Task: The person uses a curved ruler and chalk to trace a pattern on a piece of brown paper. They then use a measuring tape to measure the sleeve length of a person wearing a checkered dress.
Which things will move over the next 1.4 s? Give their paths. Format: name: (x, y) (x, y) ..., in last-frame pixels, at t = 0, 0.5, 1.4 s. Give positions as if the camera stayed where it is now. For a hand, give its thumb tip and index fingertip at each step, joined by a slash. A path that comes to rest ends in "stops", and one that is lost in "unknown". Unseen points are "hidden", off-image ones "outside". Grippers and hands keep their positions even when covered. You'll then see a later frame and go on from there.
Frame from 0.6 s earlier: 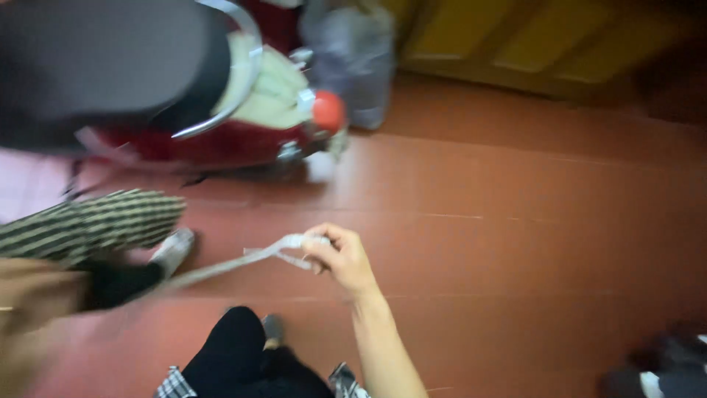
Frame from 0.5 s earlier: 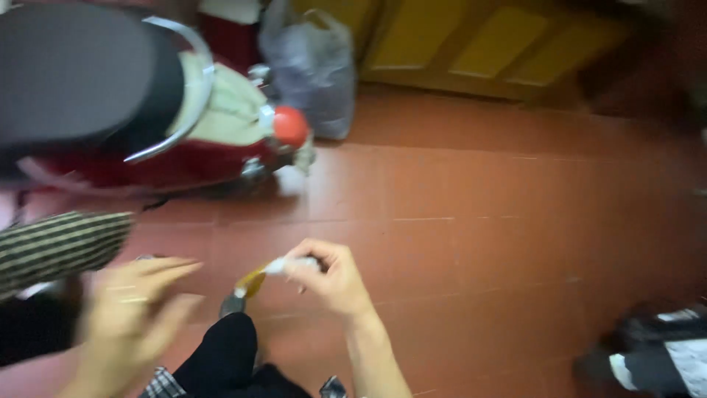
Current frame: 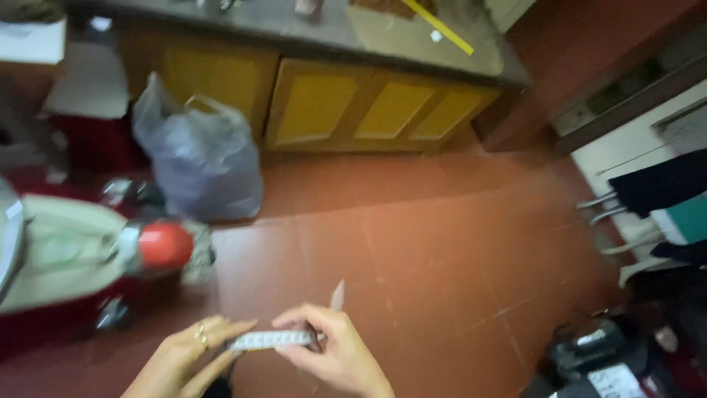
yellow and white measuring tape: (272, 339) (429, 206) (448, 72)
left hand: (241, 355)/(257, 328) (377, 223)/(392, 216) unknown
right hand: (279, 347)/(277, 331) (471, 184)/(475, 179) (527, 60)/(534, 54)

